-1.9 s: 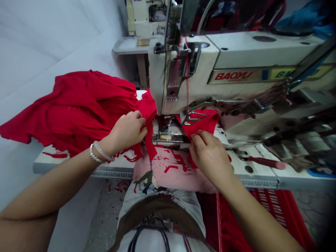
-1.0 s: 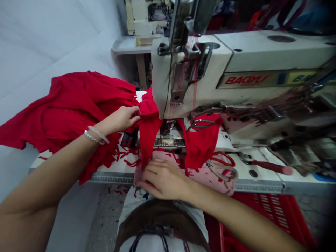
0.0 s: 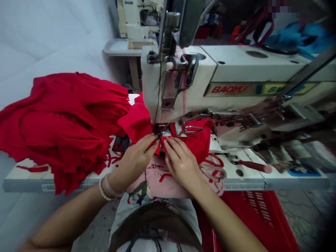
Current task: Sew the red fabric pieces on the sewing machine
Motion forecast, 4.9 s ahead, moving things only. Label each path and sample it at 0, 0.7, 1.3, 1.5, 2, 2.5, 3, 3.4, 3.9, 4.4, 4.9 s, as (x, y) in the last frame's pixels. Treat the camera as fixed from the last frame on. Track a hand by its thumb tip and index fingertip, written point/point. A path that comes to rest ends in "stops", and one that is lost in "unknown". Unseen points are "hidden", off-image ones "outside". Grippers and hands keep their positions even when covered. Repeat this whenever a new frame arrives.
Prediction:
red fabric piece: (139, 125) (138, 120) (138, 121) (137, 120) (139, 117) (139, 118) (137, 118) (132, 117) (138, 118) stops
red fabric piece: (196, 141) (195, 139) (197, 140) (197, 139) (194, 139) (195, 140) (192, 139) (180, 131) (182, 134) (179, 134) (183, 131)
left hand: (153, 148)/(161, 142) (151, 151)/(158, 141) (150, 149)/(157, 140) (150, 146)/(158, 141) (149, 143)/(157, 137) (151, 144)/(158, 139) (134, 138)/(129, 146) (98, 121)/(108, 121) (147, 148)/(153, 140) (152, 150)/(158, 139) (151, 147)/(157, 138)
right hand: (166, 151)/(161, 140) (166, 153)/(161, 142) (163, 147)/(159, 137) (162, 145)/(159, 138) (166, 143)/(160, 137) (162, 145)/(158, 138) (192, 165)/(195, 167) (168, 151)/(160, 148) (165, 150)/(161, 142) (162, 152)/(160, 143) (162, 147)/(158, 138)

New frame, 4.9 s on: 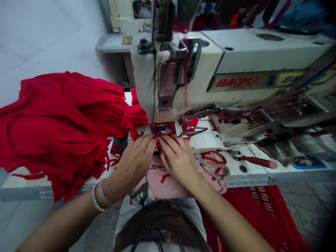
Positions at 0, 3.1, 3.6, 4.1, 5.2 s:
red fabric piece: hidden (129, 87) hidden hidden (134, 122)
red fabric piece: hidden hidden (192, 124) (208, 141) (193, 137)
left hand: (150, 149)/(156, 139) (122, 86)/(119, 85) unknown

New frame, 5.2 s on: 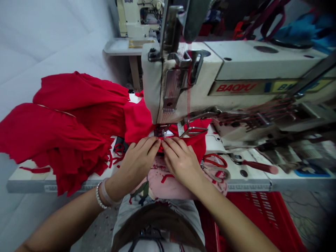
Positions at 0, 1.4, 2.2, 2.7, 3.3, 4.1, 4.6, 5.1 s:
red fabric piece: (194, 139) (194, 142) (183, 135) (183, 137) (178, 135) stops
left hand: (152, 150)/(159, 140) (127, 146)/(125, 149) (105, 133)/(102, 135) (160, 146)/(162, 147) (149, 150)/(156, 140) (152, 153)/(159, 146) (151, 153)/(159, 142) (152, 149)/(161, 139)
right hand: (166, 152)/(162, 141) (201, 162)/(201, 160) (174, 155)/(165, 147) (169, 156)/(163, 150) (167, 152)/(161, 144) (167, 152)/(163, 144) (166, 152)/(163, 144) (165, 149)/(162, 140)

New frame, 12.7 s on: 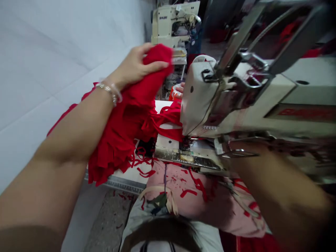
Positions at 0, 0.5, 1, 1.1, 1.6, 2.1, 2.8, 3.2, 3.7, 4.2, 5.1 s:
red fabric piece: hidden (169, 102) (165, 137) (165, 135) (169, 135) (165, 131) (165, 129) (164, 128) (165, 127) (166, 127) (162, 128)
red fabric piece: hidden hidden (225, 164) (225, 163) (225, 163) (223, 156) (230, 159) (229, 159) (229, 160) (228, 160) hidden
stack of red fabric pieces: (121, 115) (109, 126) stops
left hand: (165, 61)/(158, 56) (161, 94)/(166, 94) (153, 182)/(163, 175) (151, 166)/(167, 164) (169, 123)/(167, 121) (158, 94)/(157, 95) (182, 160)/(187, 157) (179, 163)/(184, 153) (178, 160)/(184, 151) (178, 156)/(186, 152) (132, 133)/(135, 131)

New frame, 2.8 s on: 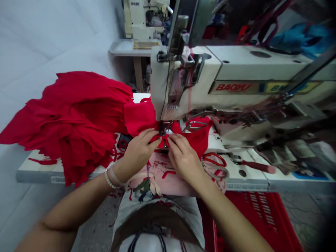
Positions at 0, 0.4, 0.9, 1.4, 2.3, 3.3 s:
left hand: (158, 144)/(163, 142) (156, 148)/(161, 138) (155, 145)/(161, 136) (155, 142)/(162, 137) (106, 124)/(110, 123) (156, 147)/(162, 138)
right hand: (170, 147)/(164, 139) (167, 150)/(163, 140) (167, 147)/(163, 137) (167, 141)/(162, 136) unknown

